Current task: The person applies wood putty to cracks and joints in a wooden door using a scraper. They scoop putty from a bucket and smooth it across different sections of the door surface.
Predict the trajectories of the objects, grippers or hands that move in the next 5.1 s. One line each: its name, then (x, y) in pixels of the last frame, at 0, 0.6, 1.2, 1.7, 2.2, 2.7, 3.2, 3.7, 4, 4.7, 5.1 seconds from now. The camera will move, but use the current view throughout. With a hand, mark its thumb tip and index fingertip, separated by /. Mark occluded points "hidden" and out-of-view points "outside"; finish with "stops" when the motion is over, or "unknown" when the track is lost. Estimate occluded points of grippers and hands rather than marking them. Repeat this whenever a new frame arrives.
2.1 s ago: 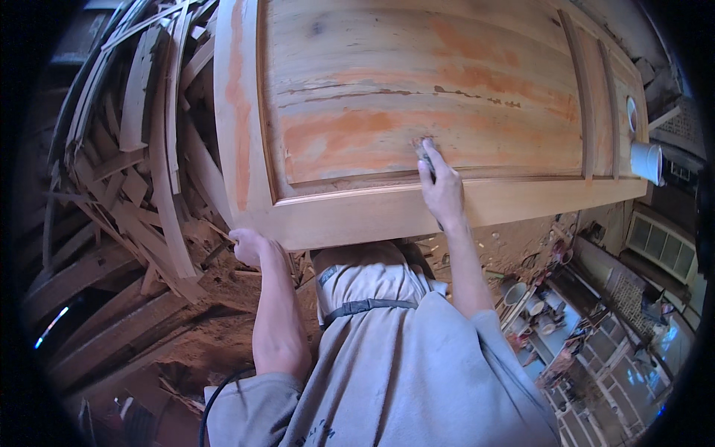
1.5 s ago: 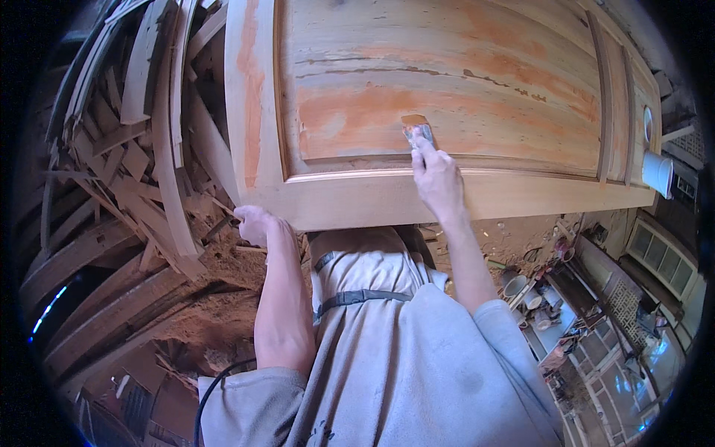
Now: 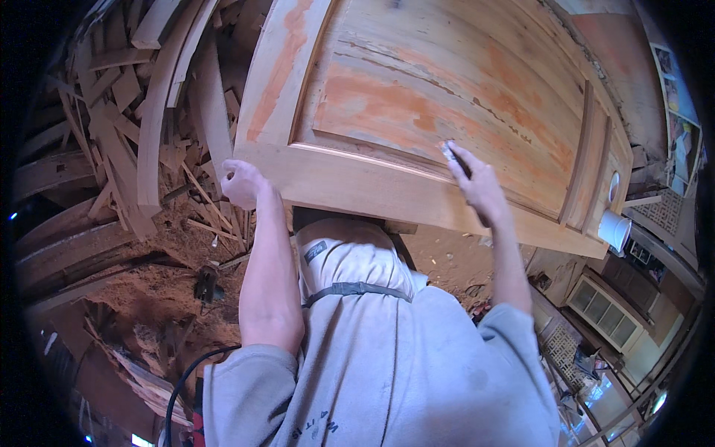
metal putty scraper with dark handle: (458, 163) (434, 153) (461, 162) (442, 165) (448, 169) (467, 163) (443, 143) (444, 133) (479, 160) (464, 165) (467, 143)
right hand: (451, 164)/(449, 152) (431, 156)/(432, 148) (451, 164)/(450, 153) (436, 166)/(447, 149) (445, 167)/(448, 154) (460, 160)/(459, 153) (436, 147)/(443, 132) (447, 136)/(444, 124) (470, 156)/(467, 148) (461, 157)/(462, 147) (465, 143)/(462, 133)

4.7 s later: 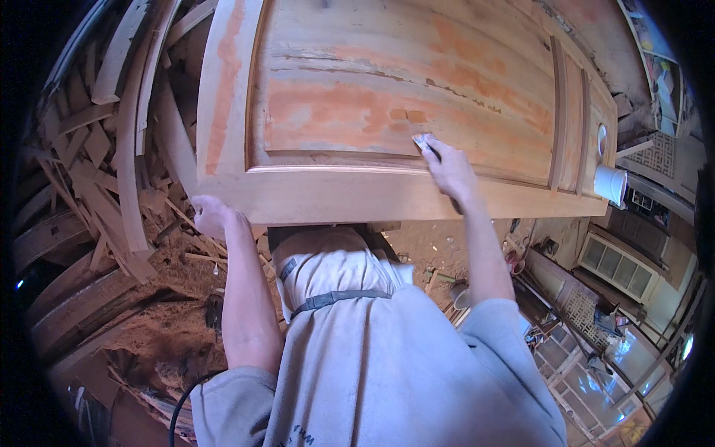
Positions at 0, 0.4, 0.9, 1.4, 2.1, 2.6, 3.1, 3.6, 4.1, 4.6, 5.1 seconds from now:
metal putty scraper with dark handle: (430, 151) (429, 128) (438, 157) (426, 142) (442, 153) (444, 128) (511, 206) (496, 263) (519, 278) (553, 237) (560, 214)
left hand: (195, 199)/(213, 202) (194, 201)/(212, 205) (195, 200)/(213, 204) (193, 202)/(211, 209) (194, 202)/(212, 206) (193, 199)/(210, 202) (194, 196)/(208, 205) (215, 182)/(215, 196) (504, 172)/(492, 161) (528, 178)/(524, 163) (521, 182)/(521, 168)
right hand: (425, 144)/(426, 133) (426, 129)/(422, 118) (431, 155)/(438, 140) (423, 147)/(430, 134) (439, 155)/(445, 141) (442, 132)/(435, 119) (511, 189)/(506, 180) (510, 259)/(501, 246) (527, 275)/(519, 273) (559, 233)/(552, 233) (562, 213)/(556, 217)

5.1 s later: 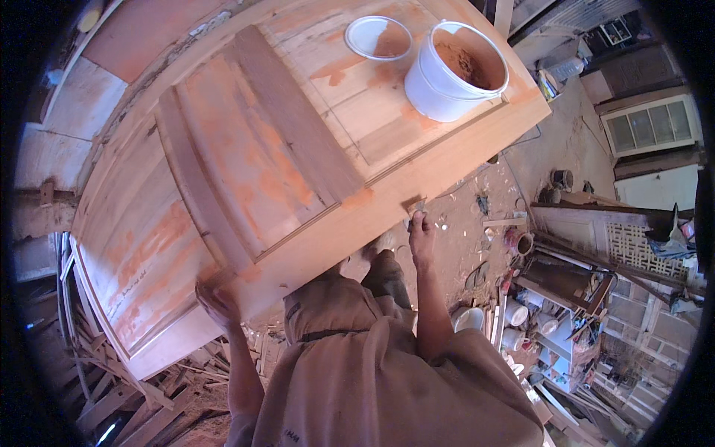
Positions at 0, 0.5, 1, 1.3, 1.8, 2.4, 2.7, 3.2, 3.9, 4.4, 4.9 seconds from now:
metal putty scraper with dark handle: (417, 216) (448, 236) (447, 194) (431, 203) (495, 112) (487, 72) (500, 72) (450, 51) (456, 55) (466, 54) (484, 51)
left hand: (217, 289)/(200, 281) (222, 259)/(207, 264) (300, 215)/(272, 216) stops
right hand: (418, 213)/(412, 226) (445, 226)/(444, 230) (448, 191)/(452, 188) (430, 202)/(435, 195) (496, 117)/(493, 117) (512, 84)/(495, 70) (523, 91)/(504, 73) (460, 56)/(457, 55) (465, 54)/(463, 57) (472, 57)/(465, 57) (492, 65)/(492, 63)

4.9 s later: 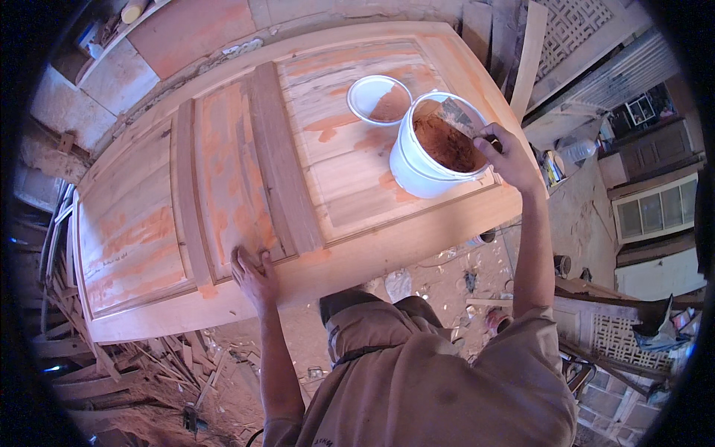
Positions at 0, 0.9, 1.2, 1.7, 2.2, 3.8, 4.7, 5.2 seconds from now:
metal putty scraper with dark handle: (471, 126) (454, 119) (460, 129) (477, 130) (485, 139) (213, 310) (132, 292) (125, 300)
left hand: (265, 254)/(239, 247) (269, 251)/(242, 244) (267, 252)/(241, 246) (265, 252)/(240, 245) (264, 253)/(240, 247) (233, 408)/(228, 392) (126, 366)/(131, 360) (108, 345)/(118, 344)
right hand: (477, 142)/(479, 140) (460, 122)/(467, 129) (467, 132)/(472, 141) (477, 146)/(487, 141) (487, 146)/(487, 142) (223, 290)/(205, 320) (134, 280)/(126, 287) (123, 285)/(121, 284)

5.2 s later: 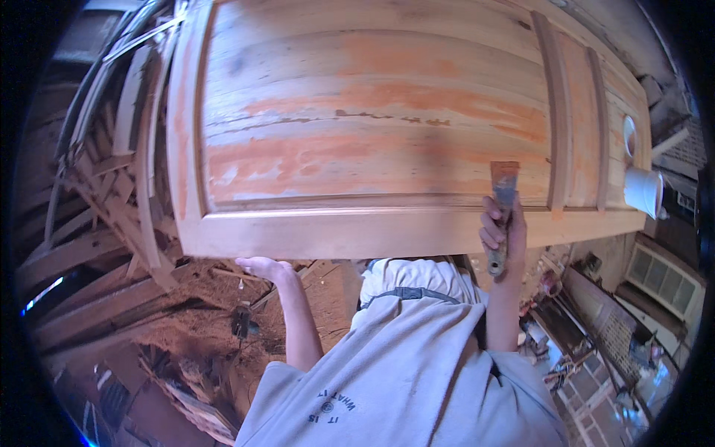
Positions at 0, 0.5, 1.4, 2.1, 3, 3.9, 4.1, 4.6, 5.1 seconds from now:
metal putty scraper with dark handle: (502, 212) (446, 139) (425, 143) (414, 140) (468, 140) (386, 134) (379, 145) (363, 134) (354, 130)
left hand: (236, 258)/(244, 251) (239, 253)/(244, 259) (241, 254)/(245, 258) (241, 253)/(245, 255) (242, 253)/(248, 254) (189, 238)/(206, 257) (188, 238)/(206, 259) stops
right hand: (523, 194)/(499, 185) (444, 143)/(450, 127) (423, 149)/(431, 127) (409, 150)/(414, 133) (455, 139)/(454, 122) (381, 138)/(386, 121) (376, 146)/(381, 130) (356, 136)/(364, 118) (349, 136)/(357, 118)

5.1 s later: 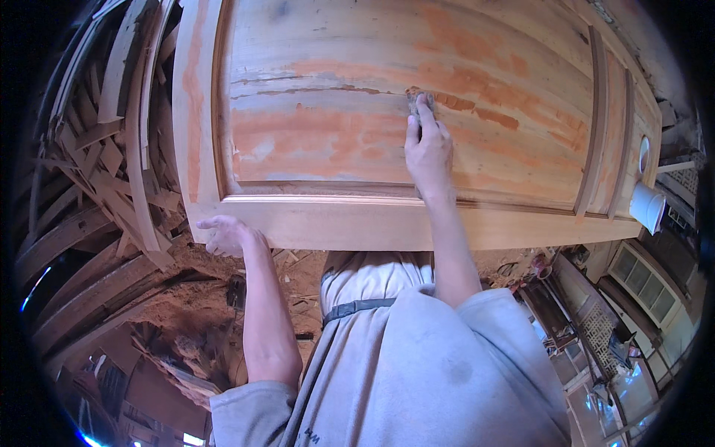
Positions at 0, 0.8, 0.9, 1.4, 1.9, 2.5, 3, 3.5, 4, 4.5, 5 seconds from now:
metal putty scraper with dark handle: (420, 113) (519, 121) (531, 136) (479, 186) (409, 133) (393, 111) (377, 117) (358, 108) (339, 112) (328, 119) (393, 96)
left hand: (198, 224)/(214, 252) (199, 223)/(218, 243) (201, 219)/(220, 241) (198, 219)/(216, 239) (207, 240)/(215, 239) (189, 229)/(207, 227) (188, 226)/(209, 228) (183, 225)/(209, 227) stops
right hand: (415, 120)/(424, 100) (511, 131)/(507, 118) (515, 135)/(506, 119) (493, 164)/(481, 172) (404, 129)/(412, 109) (387, 114)/(396, 97) (367, 119)/(378, 99) (348, 114)/(362, 93) (328, 114)/(339, 99) (322, 123)/(329, 108) (391, 104)/(390, 96)

